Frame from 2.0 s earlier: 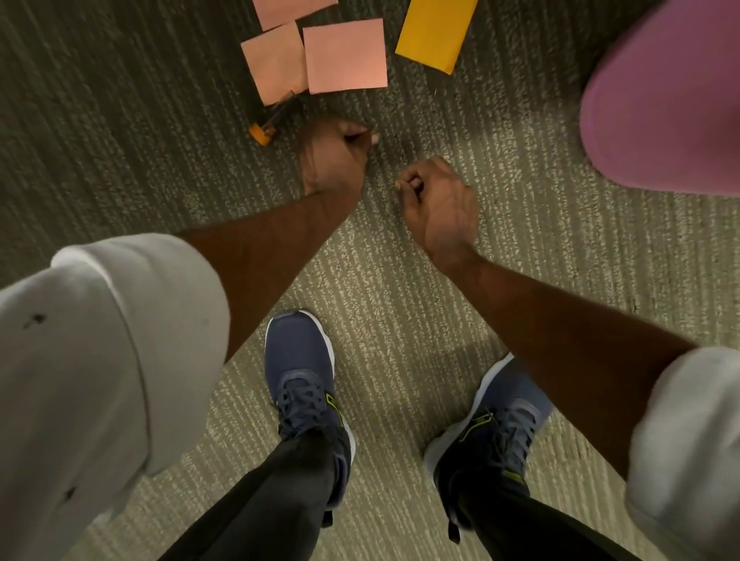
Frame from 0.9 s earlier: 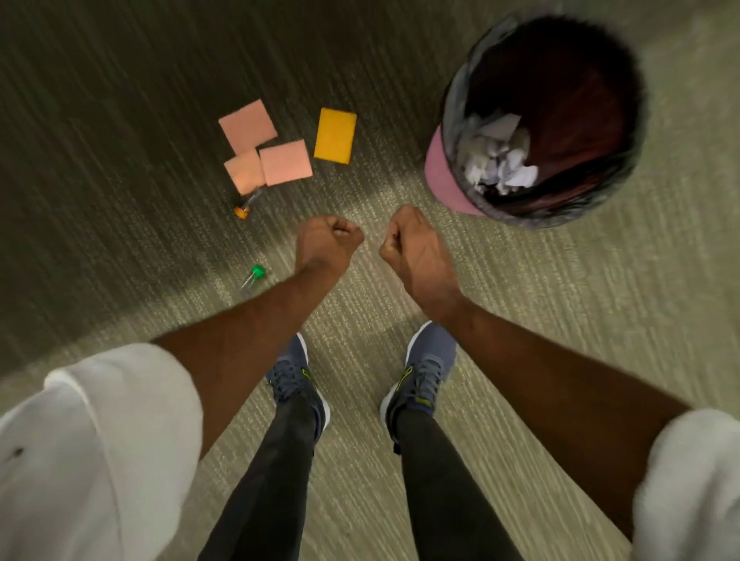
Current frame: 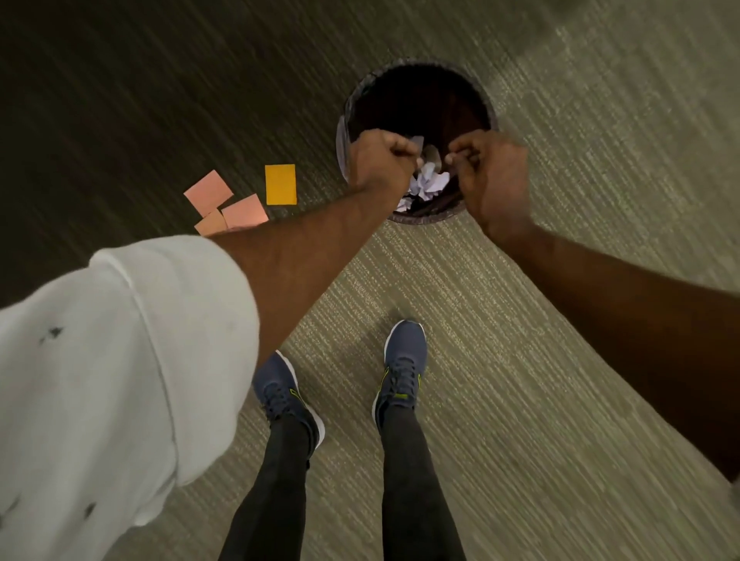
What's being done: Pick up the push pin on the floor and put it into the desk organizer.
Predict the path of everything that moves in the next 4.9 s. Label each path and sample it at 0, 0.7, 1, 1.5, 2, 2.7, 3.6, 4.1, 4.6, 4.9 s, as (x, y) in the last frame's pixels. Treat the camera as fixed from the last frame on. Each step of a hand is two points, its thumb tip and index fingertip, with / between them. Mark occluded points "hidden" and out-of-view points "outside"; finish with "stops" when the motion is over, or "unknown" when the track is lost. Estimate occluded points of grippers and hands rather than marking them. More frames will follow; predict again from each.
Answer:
green push pin: (236, 310) (236, 310) (236, 310) (236, 310) (235, 316) (170, 303) hidden hidden hidden hidden
orange push pin: (215, 261) (215, 261) (215, 261) (215, 261) (205, 267) (185, 280) hidden hidden hidden hidden
left hand: (412, 156)/(408, 153) (349, 280)/(339, 268) (269, 330)/(266, 324) (232, 331)/(237, 327) (230, 323)/(232, 314) (171, 320)/(161, 298) unknown
right hand: (460, 155)/(450, 153) (363, 273)/(364, 247) (308, 305)/(304, 283) (253, 284)/(232, 285) (234, 267)/(215, 267) (186, 286)/(175, 280) unknown

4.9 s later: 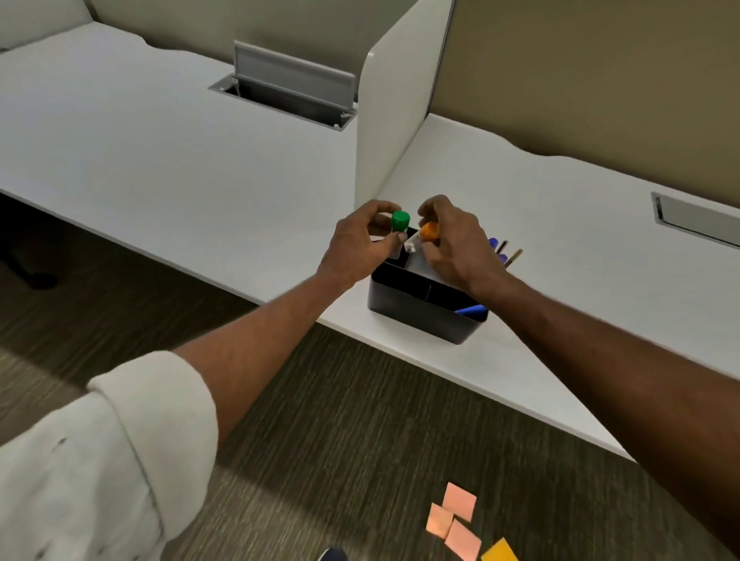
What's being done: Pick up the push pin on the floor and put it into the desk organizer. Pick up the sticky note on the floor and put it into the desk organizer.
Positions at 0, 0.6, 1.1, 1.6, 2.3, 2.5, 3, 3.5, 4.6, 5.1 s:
green push pin: (400, 220) (397, 232) (398, 256) hidden hidden hidden hidden hidden hidden hidden
orange push pin: (430, 231) (416, 222) (404, 252) (404, 252) hidden hidden hidden hidden hidden hidden
pink sticky note: (459, 501) (459, 501) (459, 501) (459, 501) (459, 501) (459, 501) (459, 501) (459, 501) (459, 501) (440, 520)
pink sticky note: (462, 540) (462, 540) (462, 540) (462, 540) (462, 540) (462, 540) (462, 540) (462, 540) (465, 543) (482, 556)
left hand: (405, 238)/(397, 213) (401, 243)/(399, 217) (401, 240)/(400, 219) (430, 257)/(431, 248) (539, 440)/(506, 380) (595, 516)/(560, 446) outside outside/(488, 560) (450, 536)/(446, 525) unknown
right hand: (428, 241)/(424, 210) (410, 235)/(417, 204) (426, 242)/(423, 223) (429, 282)/(438, 250) (568, 454)/(584, 397) (628, 527)/(645, 471) outside outside (475, 552)/(482, 537) unknown

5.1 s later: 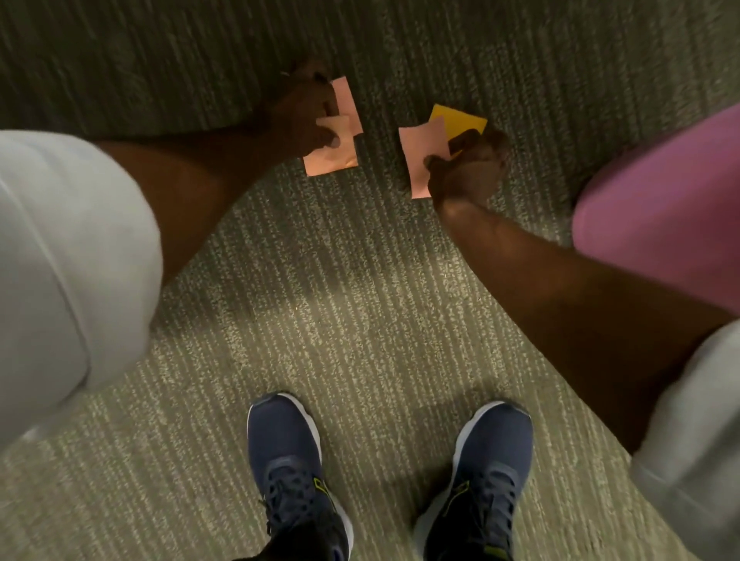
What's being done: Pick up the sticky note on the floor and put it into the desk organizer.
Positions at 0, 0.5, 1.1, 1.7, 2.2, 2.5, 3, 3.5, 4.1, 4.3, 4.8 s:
small peach sticky note: (306, 192) (293, 197) (183, 18) hidden hidden hidden hidden hidden hidden hidden hidden
pink sticky note: (301, 173) (280, 236) (192, 195) hidden hidden hidden hidden hidden hidden hidden hidden
pink sticky note: (405, 163) (446, 153) hidden hidden hidden hidden hidden hidden hidden hidden hidden
yellow sticky note: (449, 126) (450, 108) hidden hidden hidden hidden hidden hidden hidden hidden hidden

